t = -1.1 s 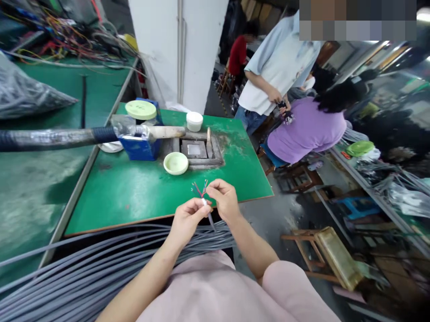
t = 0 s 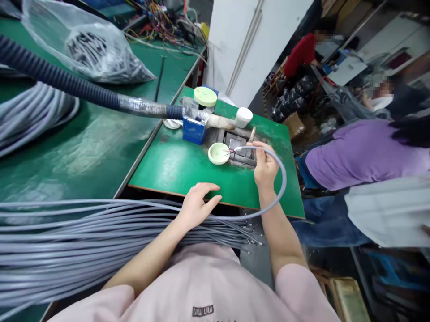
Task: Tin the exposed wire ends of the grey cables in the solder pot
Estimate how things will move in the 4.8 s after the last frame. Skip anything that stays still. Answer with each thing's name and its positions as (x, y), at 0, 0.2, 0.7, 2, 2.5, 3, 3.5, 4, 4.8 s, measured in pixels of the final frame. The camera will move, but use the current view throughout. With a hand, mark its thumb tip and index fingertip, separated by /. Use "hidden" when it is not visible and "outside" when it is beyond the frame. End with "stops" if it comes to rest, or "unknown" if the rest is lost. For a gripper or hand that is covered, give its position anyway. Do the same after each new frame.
grey cable with stripped wire ends: (284, 177) (272, 170) (260, 167) (271, 161) (265, 163) (281, 198) (239, 223) (236, 228) (235, 230)
left hand: (220, 197)/(221, 190) (221, 198)/(221, 192) (221, 199)/(222, 193) (222, 199)/(222, 193) (222, 198)/(222, 193) (223, 195)/(224, 194) (232, 204)/(229, 218) (232, 207)/(228, 223) (232, 205)/(235, 219)
right hand: (260, 149)/(252, 145) (248, 143)/(241, 141) (229, 140)/(224, 141) (254, 130)/(249, 132) (250, 134)/(247, 135) (258, 173)/(252, 163) (242, 222)/(235, 216) (229, 225)/(226, 230) (230, 227)/(226, 232)

